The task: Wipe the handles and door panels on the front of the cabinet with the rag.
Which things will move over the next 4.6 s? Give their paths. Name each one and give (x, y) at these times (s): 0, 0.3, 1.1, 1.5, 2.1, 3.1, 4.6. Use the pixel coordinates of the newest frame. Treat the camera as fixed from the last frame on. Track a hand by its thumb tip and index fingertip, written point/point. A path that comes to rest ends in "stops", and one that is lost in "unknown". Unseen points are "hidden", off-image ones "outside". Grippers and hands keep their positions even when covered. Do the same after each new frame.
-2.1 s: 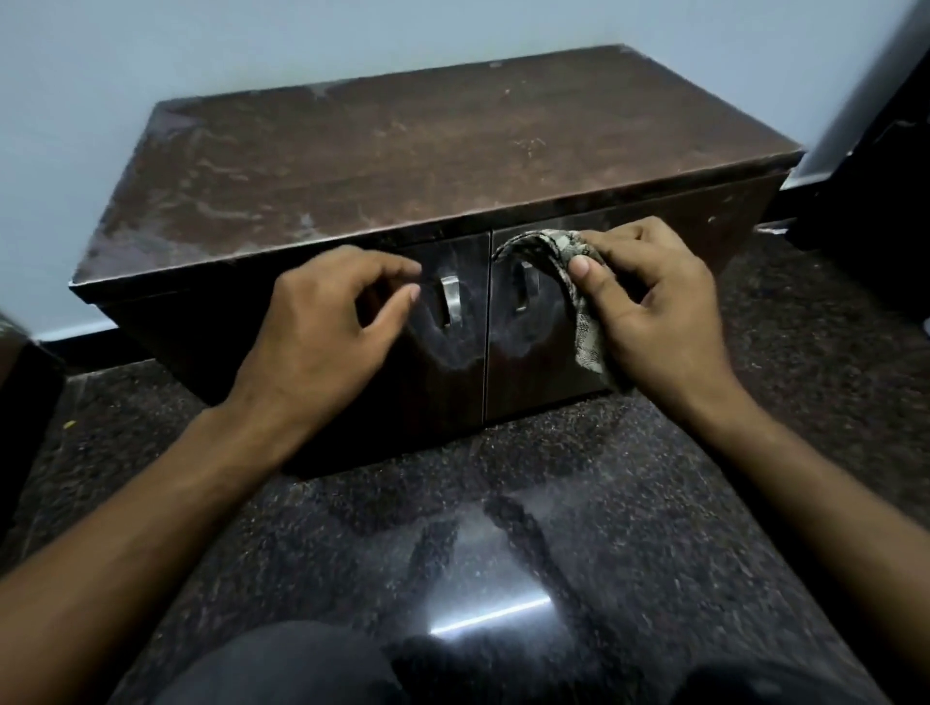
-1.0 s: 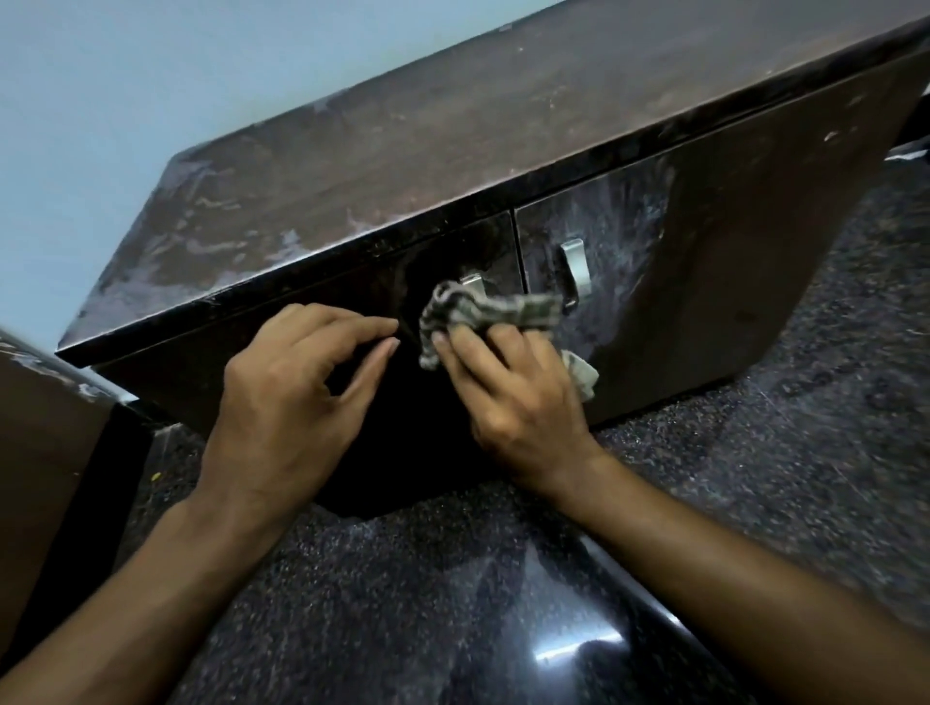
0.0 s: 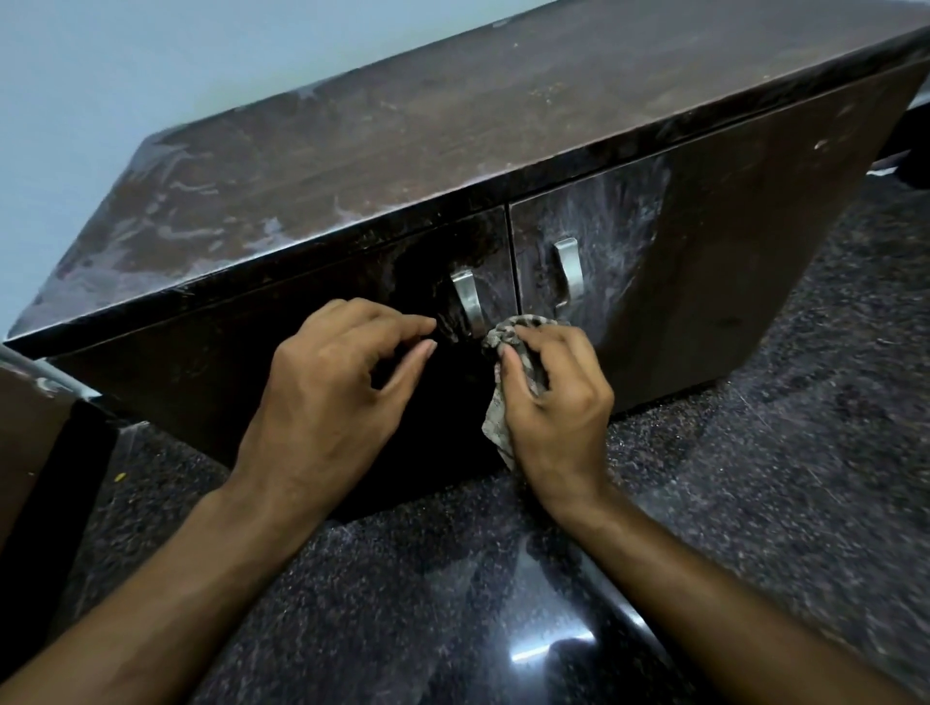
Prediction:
checkered rag: (511, 372) (503, 314) (493, 262) (453, 240) (452, 245) (429, 410) (428, 373)
left hand: (430, 343)/(429, 321) (415, 320)/(414, 296) (393, 317)/(390, 295) (353, 313)/(355, 297) (352, 320)/(354, 312) (377, 352)/(381, 339) (361, 366)/(367, 349)
right hand: (516, 347)/(525, 329) (506, 284)/(518, 271) (504, 236)/(515, 228) (414, 280)/(417, 256) (431, 292)/(438, 266) (435, 372)/(454, 354) (386, 417)/(437, 350)

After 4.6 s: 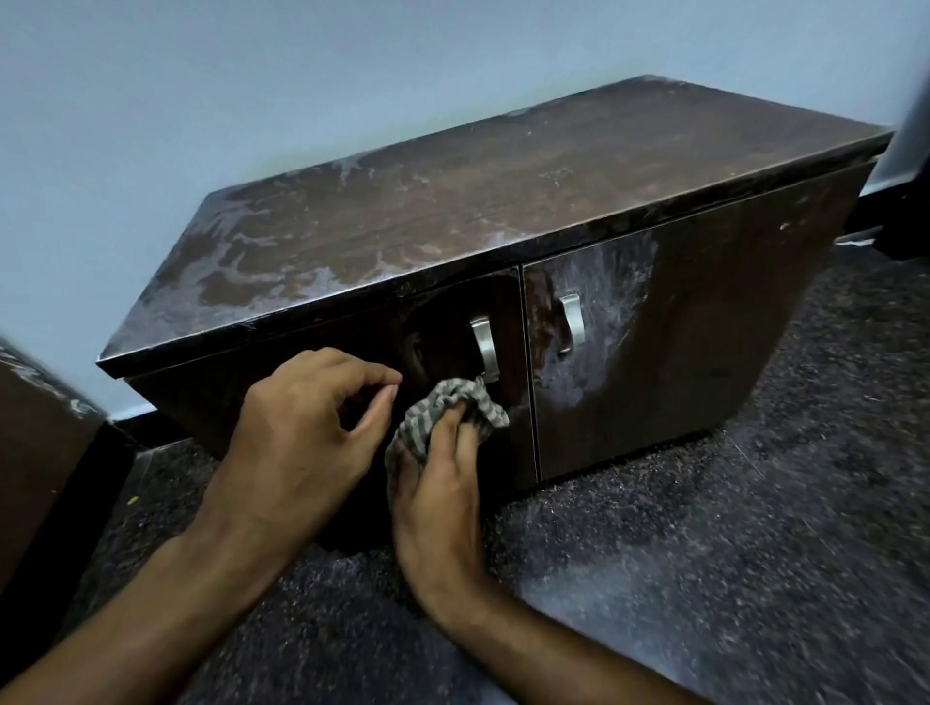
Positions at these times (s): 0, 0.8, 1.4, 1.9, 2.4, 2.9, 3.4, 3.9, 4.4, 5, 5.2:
checkered rag: (445, 407) (502, 418) (516, 396) (524, 388) (539, 399) (567, 401) (612, 367) (630, 336) (646, 299) (638, 270) (629, 272)
left hand: (392, 396)/(397, 381) (427, 428)/(430, 400) (461, 422)/(461, 375) (476, 430)/(478, 389) (495, 440)/(499, 399) (511, 449)/(514, 390) (523, 446)/(526, 387) (545, 444)/(543, 381) (556, 417)/(549, 332) (545, 402)/(542, 341) (531, 387)/(530, 341)
right hand: (405, 445)/(453, 387) (479, 468)/(502, 413) (497, 445)/(514, 395) (499, 424)/(521, 383) (513, 439)/(538, 400) (546, 436)/(567, 399) (593, 405)/(609, 363) (609, 378)/(617, 343) (625, 352)/(629, 308) (619, 327)/(613, 283) (603, 323)/(605, 284)

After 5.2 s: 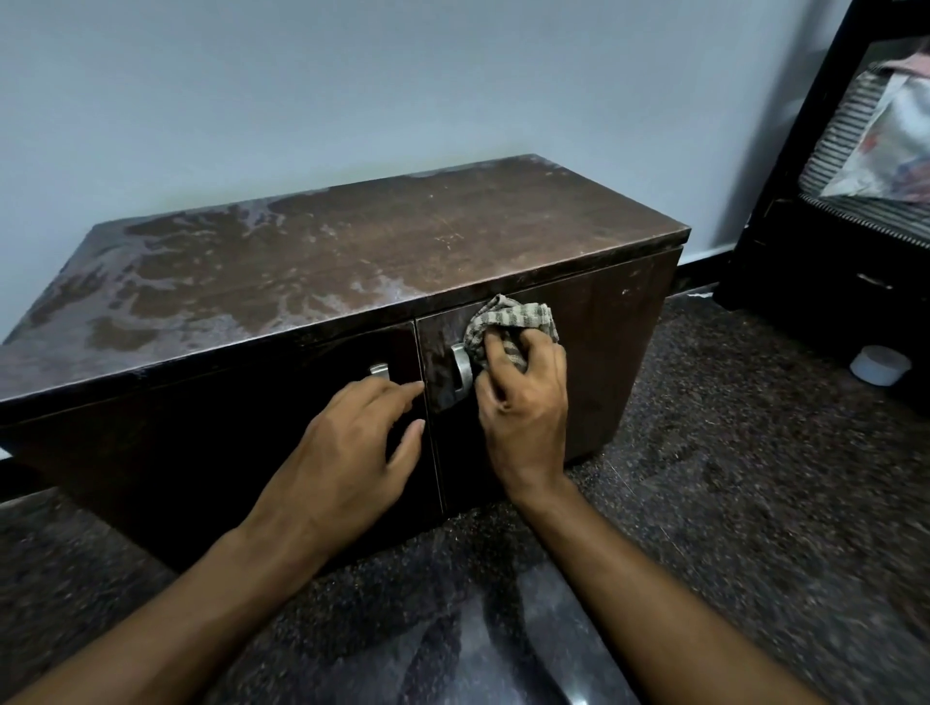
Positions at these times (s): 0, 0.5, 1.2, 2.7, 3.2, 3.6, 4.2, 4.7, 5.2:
checkered rag: (509, 326) (467, 343) (457, 352) (487, 413) (490, 407) (489, 405) (426, 443) (458, 416) (437, 391)
left hand: (423, 427)/(423, 386) (409, 427)/(410, 384) (414, 434)/(413, 390) (430, 442)/(428, 396) (435, 441)/(433, 385) (437, 445)/(431, 377) (425, 446)/(424, 392) (411, 438)/(415, 385) (389, 435)/(400, 390)
right hand: (488, 368)/(489, 335) (443, 392)/(437, 360) (447, 390)/(451, 357) (491, 379)/(478, 363) (497, 373)/(485, 351) (498, 374)/(488, 350) (434, 403)/(434, 422) (425, 427)/(448, 398) (440, 382)/(422, 380)

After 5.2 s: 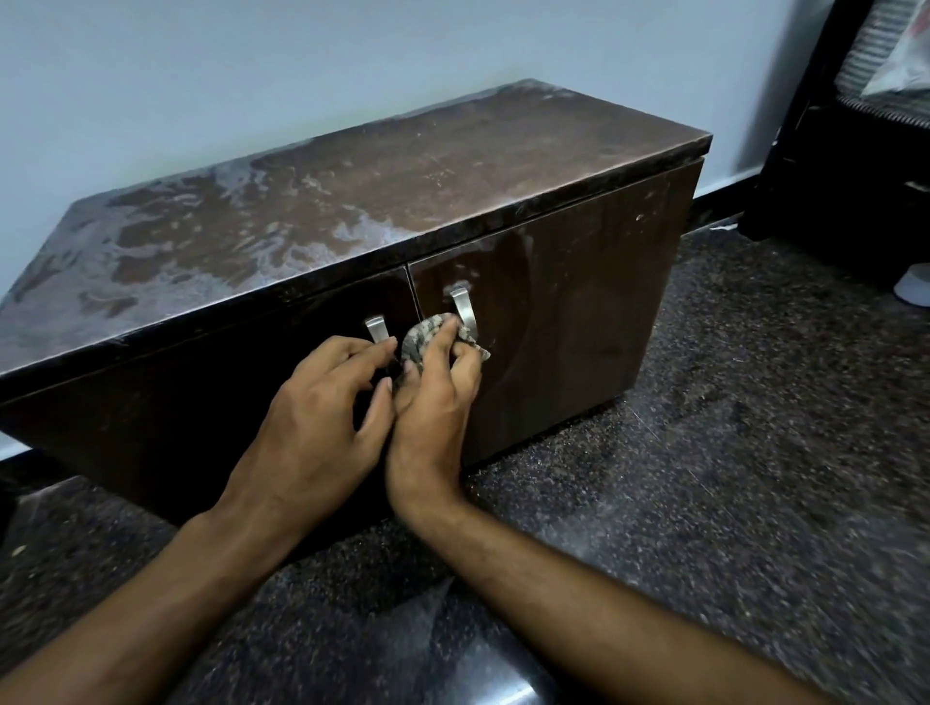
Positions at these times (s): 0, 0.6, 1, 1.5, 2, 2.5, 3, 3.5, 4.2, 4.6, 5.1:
checkered rag: (437, 340) (443, 335) (449, 338) (450, 334) (481, 288) (486, 304) (493, 312) (439, 313) (465, 280) (516, 354) (450, 427)
left hand: (390, 389)/(398, 343) (391, 394)/(397, 341) (388, 390)/(399, 336) (393, 383)/(400, 329) (398, 389)/(402, 329) (398, 389)/(402, 330) (371, 382)/(365, 326) (359, 376)/(352, 318) (361, 390)/(358, 335) (398, 401)/(398, 344) (341, 400)/(347, 380)
right hand: (439, 329)/(423, 331) (403, 380)/(447, 322) (382, 383)/(433, 314) (404, 378)/(453, 328) (446, 349)/(468, 276) (465, 365)/(477, 291) (464, 378)/(487, 286) (408, 362)/(410, 291) (486, 342)/(483, 251) (512, 405)/(519, 339) (461, 397)/(474, 378)

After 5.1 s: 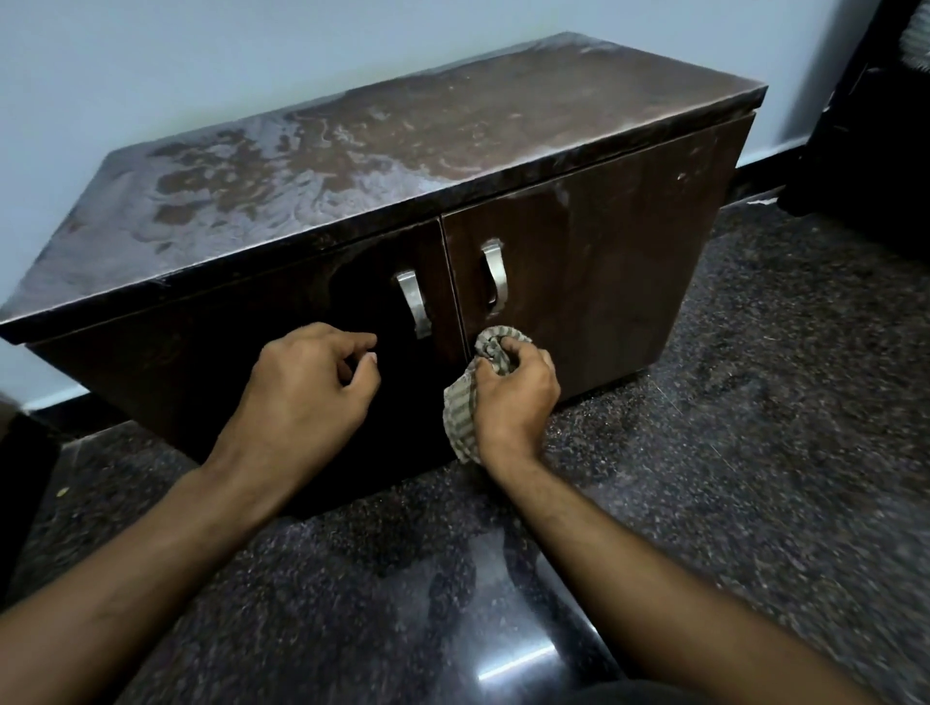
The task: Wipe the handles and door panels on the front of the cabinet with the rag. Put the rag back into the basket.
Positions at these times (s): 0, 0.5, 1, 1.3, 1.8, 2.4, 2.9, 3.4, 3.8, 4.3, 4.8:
checkered rag: (475, 388) (403, 403) (343, 354) (343, 355) (346, 332) (341, 352) (353, 383) (345, 417) (127, 521) outside outside
left hand: (372, 351)/(377, 334) (341, 351)/(340, 330) (299, 357)/(304, 344) (296, 355)/(301, 342) (304, 353)/(310, 339) (313, 350)/(321, 336) (323, 353)/(332, 342) (295, 427)/(305, 419) outside/(10, 608) outside outside
right hand: (487, 359)/(500, 340) (407, 373)/(406, 361) (352, 317)/(350, 296) (351, 318)/(347, 298) (355, 317)/(352, 301) (349, 334)/(343, 319) (351, 341)/(354, 324) (316, 371)/(315, 353) (85, 496)/(63, 482) outside outside

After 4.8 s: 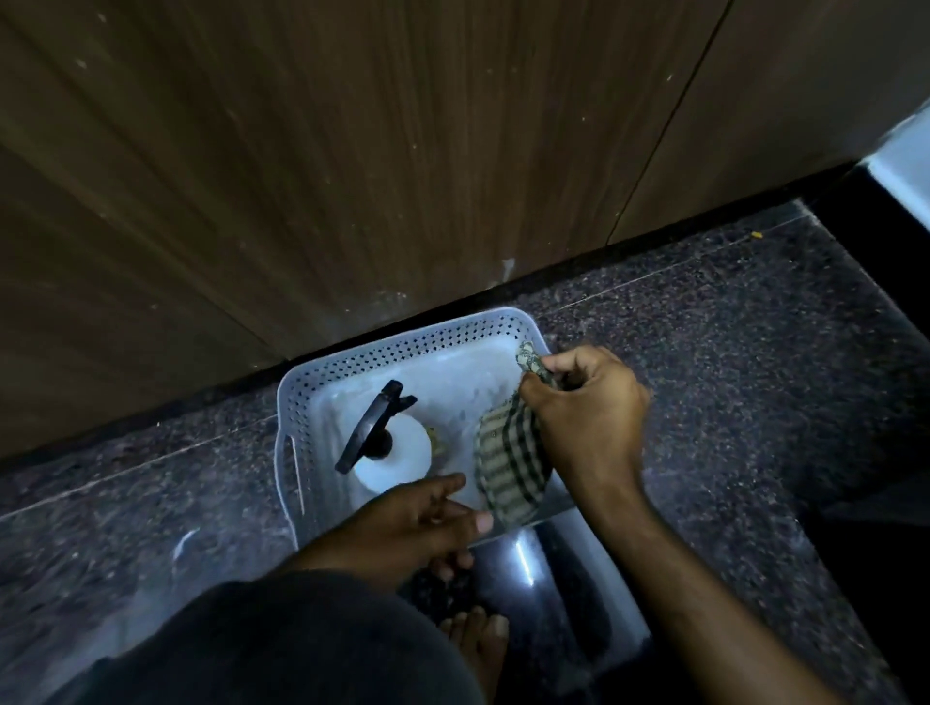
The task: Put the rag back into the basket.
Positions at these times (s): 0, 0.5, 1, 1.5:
checkered rag: (511, 443) (493, 452) (478, 438) (474, 420)
left hand: (493, 518)/(470, 465) (490, 472)/(483, 476) (506, 472)/(482, 426) (496, 476)/(503, 447)
right hand: (528, 373)/(535, 371) (505, 390)/(508, 392) (489, 388)/(499, 388) (507, 409)/(497, 392)

